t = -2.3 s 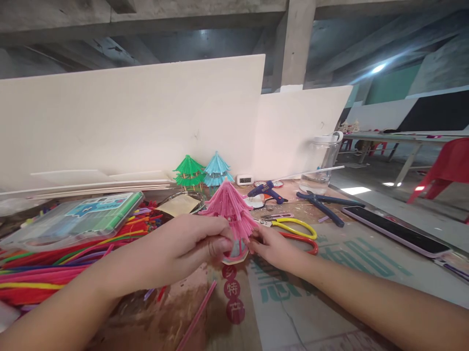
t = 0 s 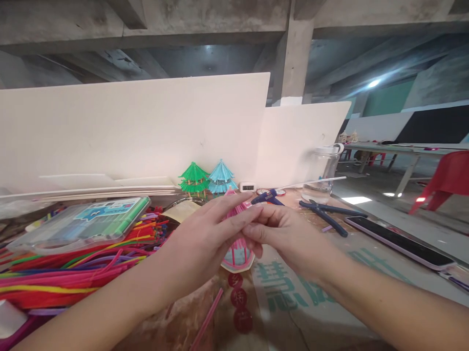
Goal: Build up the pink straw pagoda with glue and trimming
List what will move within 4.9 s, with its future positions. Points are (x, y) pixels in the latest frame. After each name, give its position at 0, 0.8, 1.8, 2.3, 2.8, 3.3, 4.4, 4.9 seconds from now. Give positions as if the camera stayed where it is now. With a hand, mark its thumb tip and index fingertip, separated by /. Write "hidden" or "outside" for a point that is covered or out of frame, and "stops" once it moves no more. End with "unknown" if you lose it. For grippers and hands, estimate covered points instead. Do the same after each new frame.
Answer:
pink straw pagoda: (237, 244) (237, 244) (245, 223) (241, 221) stops
scissors with yellow and red handles: (298, 240) (298, 240) (298, 240) (303, 249) (299, 243) (295, 226) (301, 215) (301, 215)
left hand: (239, 235)/(264, 206) (204, 226)/(201, 215) (236, 248)/(225, 256) (234, 248)/(227, 255) (234, 246)/(230, 250) (231, 245)/(222, 256) stops
right hand: (240, 223)/(243, 234) (406, 114)/(402, 130) (265, 238)/(272, 245) (284, 217)/(290, 227) (291, 233)/(298, 238) (300, 229)/(286, 224) (299, 269)/(279, 250) (351, 254)/(327, 236)

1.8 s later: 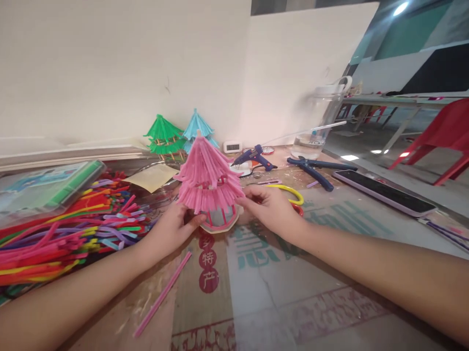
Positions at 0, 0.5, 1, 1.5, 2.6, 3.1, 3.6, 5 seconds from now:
scissors with yellow and red handles: (289, 196) (274, 210) (273, 203) (273, 185) (276, 170) stops
left hand: (204, 213)/(194, 222) (202, 213)/(197, 221) (201, 211)/(199, 215) (200, 211)/(191, 222) (199, 211)/(184, 224) (199, 209)/(183, 223) (200, 209)/(184, 223) (196, 212)/(197, 217)
right hand: (235, 200)/(243, 207) (255, 174)/(263, 185) (265, 192)/(273, 197) (277, 188)/(264, 184) (268, 230)/(252, 211) (326, 210)/(305, 193) (399, 338)/(300, 297) (231, 176)/(230, 179)

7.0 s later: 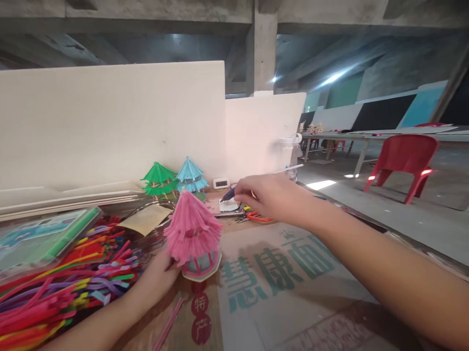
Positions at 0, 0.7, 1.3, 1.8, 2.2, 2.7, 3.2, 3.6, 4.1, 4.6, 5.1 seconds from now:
pink straw pagoda: (193, 235) (200, 240) (203, 236) (202, 230) (202, 231) (196, 226) (193, 223) (189, 224) (191, 225) (190, 224) (195, 226)
single pink straw: (169, 324) (169, 324) (169, 324) (169, 324) (169, 324) (169, 324) (169, 324) outside (276, 233) (294, 229) (311, 226)
left hand: (185, 256)/(184, 265) (188, 256)/(197, 253) (198, 261)/(200, 249) (195, 263)/(192, 251) (196, 261)/(195, 248) (192, 252)/(191, 245) (191, 249)/(191, 234) (192, 248)/(189, 237) (192, 248)/(190, 231) (192, 248)/(189, 236) (187, 245)/(184, 233)
right hand: (237, 196)/(239, 199) (221, 219)/(221, 221) (227, 212)/(222, 220) (224, 214)/(222, 215) (223, 217)/(219, 221) (245, 192)/(245, 196) (244, 242)/(246, 246) (178, 328)/(182, 330) (286, 232)/(287, 237) (263, 214)/(257, 216) (245, 224)/(243, 223)

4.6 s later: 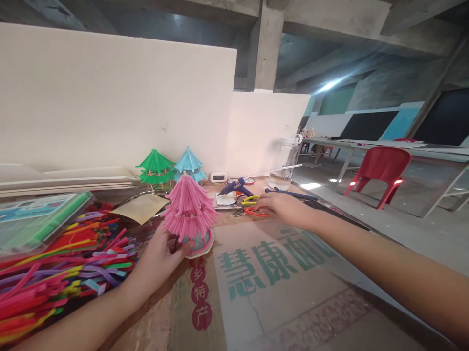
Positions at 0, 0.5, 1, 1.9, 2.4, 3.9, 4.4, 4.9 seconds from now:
pink straw pagoda: (191, 214) (193, 217) (193, 217) (193, 219) hidden (199, 228) (198, 228) (201, 225)
single pink straw: (291, 225) (307, 222) stops
pink utility knife: hidden hidden hidden hidden hidden (229, 211) (239, 210) (240, 216)
right hand: (261, 209)/(255, 211) (242, 219)/(240, 218) (245, 217)/(243, 216) (239, 221)/(238, 224) (238, 225)/(233, 226) (241, 218)/(236, 219) (246, 199)/(239, 194) (243, 218)/(237, 213)

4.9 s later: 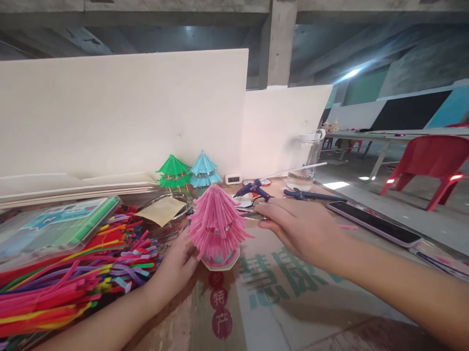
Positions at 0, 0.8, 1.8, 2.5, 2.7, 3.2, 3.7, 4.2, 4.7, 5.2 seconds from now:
single pink straw: (346, 227) (346, 227) (346, 227) (321, 223) (312, 202) (217, 155) (228, 173) (237, 175) (194, 122) hidden
blue hot glue gun: (252, 188) (252, 188) (252, 188) (252, 188) (252, 188) (252, 188) (252, 188) (252, 188) (251, 188) (260, 170)
pink utility knife: (258, 219) (254, 217) (254, 218) (266, 237) stops
left hand: (206, 243)/(215, 238) (206, 244)/(219, 238) (206, 241)/(212, 238) (211, 246)/(213, 232) (195, 273)/(205, 264) (203, 155)/(204, 165) (215, 180)/(217, 183) (216, 180)/(216, 186) (178, 152)/(177, 170) (190, 164)/(178, 170)
right hand: (261, 222)/(255, 215) (268, 217)/(261, 215) (261, 222)/(262, 219) (327, 221)/(323, 227) (315, 201)/(311, 207) (230, 167)/(223, 172) (231, 178)/(233, 183) (236, 166)/(238, 172) (257, 194)/(258, 189) (253, 178)/(251, 175)

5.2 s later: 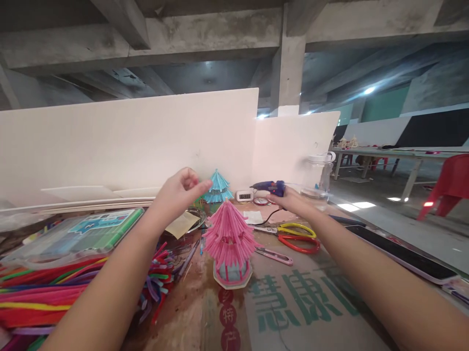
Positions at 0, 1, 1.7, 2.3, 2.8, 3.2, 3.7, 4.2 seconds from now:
left hand: (209, 184)/(199, 188) (235, 222)/(215, 220) (235, 222)/(224, 224) (230, 224)/(224, 228) unknown
right hand: (265, 196)/(263, 193) (263, 201)/(277, 208) (261, 199)/(272, 205) (264, 199)/(273, 202) (264, 199)/(271, 203) (262, 200)/(271, 205) (264, 199)/(274, 206) (262, 200)/(266, 204)

